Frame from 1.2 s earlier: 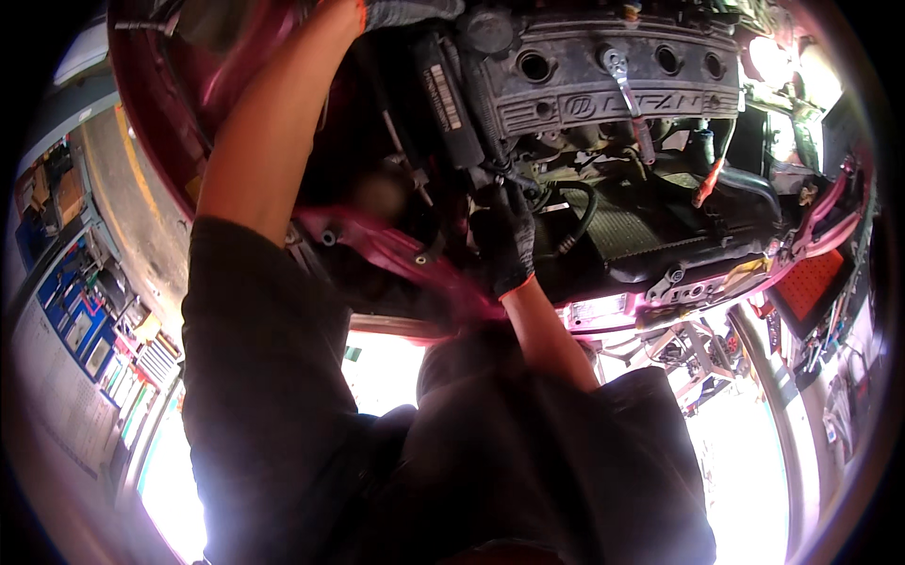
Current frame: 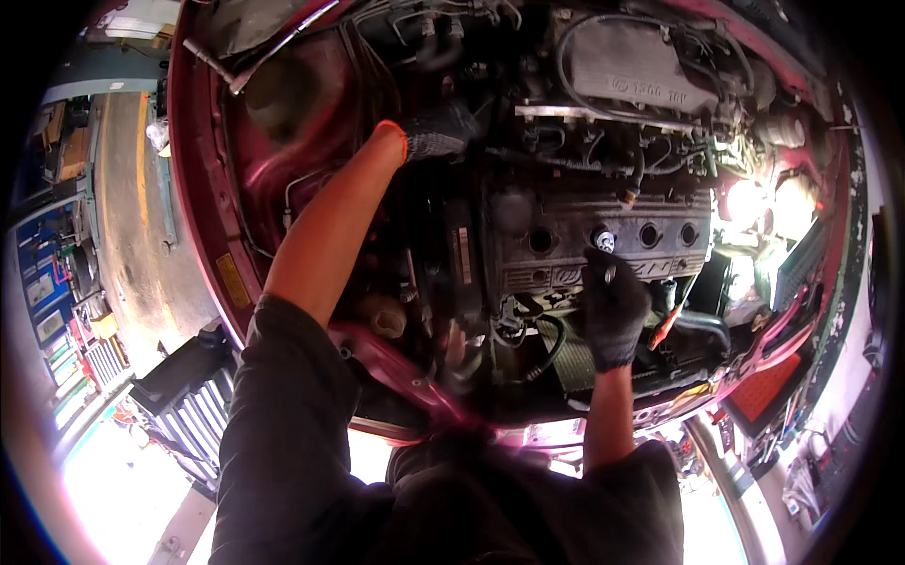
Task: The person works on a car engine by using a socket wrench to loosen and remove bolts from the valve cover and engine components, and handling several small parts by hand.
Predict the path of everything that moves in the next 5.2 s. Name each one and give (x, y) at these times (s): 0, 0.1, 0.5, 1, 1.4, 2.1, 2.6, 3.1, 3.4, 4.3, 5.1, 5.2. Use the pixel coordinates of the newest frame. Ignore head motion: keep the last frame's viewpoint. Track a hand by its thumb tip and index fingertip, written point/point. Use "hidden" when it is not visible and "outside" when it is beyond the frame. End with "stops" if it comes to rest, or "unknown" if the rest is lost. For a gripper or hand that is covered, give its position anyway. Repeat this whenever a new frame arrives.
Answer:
chrome socket ratchet wrench: (608, 266) (614, 223) (565, 168) (544, 169) (545, 172) (547, 170) (553, 172) (552, 173) (549, 172) (586, 159) (611, 157) (638, 164)
left hand: (457, 142)/(454, 139) (458, 140)/(456, 136) (492, 162)/(487, 151) (487, 136)/(500, 107) (475, 156)/(483, 143) (482, 138)/(484, 134) (487, 171)/(493, 157) (511, 164)/(497, 163) (500, 170)/(487, 157) (493, 163)/(490, 154) (472, 146)/(481, 144) (471, 145)/(479, 143)
right hand: (590, 269)/(594, 259) (596, 217)/(597, 208) (558, 173)/(566, 157) (543, 163)/(547, 149) (546, 166)/(549, 154) (544, 161)/(549, 150) (550, 161)/(550, 149) (554, 163)/(546, 143) (554, 166)/(546, 145) (580, 144)/(570, 122) (605, 140)/(600, 125) (613, 142)/(609, 128)

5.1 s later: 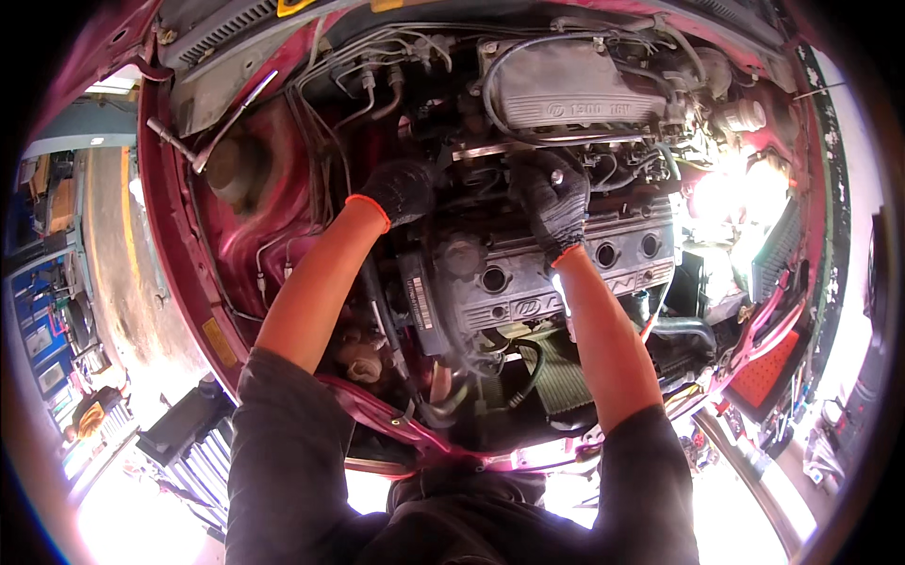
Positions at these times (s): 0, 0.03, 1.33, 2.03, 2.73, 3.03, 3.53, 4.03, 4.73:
chrome socket ratchet wrench: (556, 181) (585, 181) (566, 279) hidden hidden hidden hidden hidden hidden
left hand: (421, 192)/(431, 187) (420, 191)/(429, 187) (444, 370)/(441, 355) (450, 288)/(434, 266) (448, 280)/(412, 247) (442, 271)/(408, 239) (444, 277)/(408, 242) (439, 267)/(414, 244) (439, 285)/(424, 273)
right hand: (541, 169)/(535, 155) (549, 170)/(544, 155) (568, 305)/(578, 293) (595, 202)/(600, 184) (564, 183)/(572, 166) (557, 179)/(572, 168) (565, 202)/(572, 183) (553, 188)/(570, 159) (535, 165)/(551, 146)

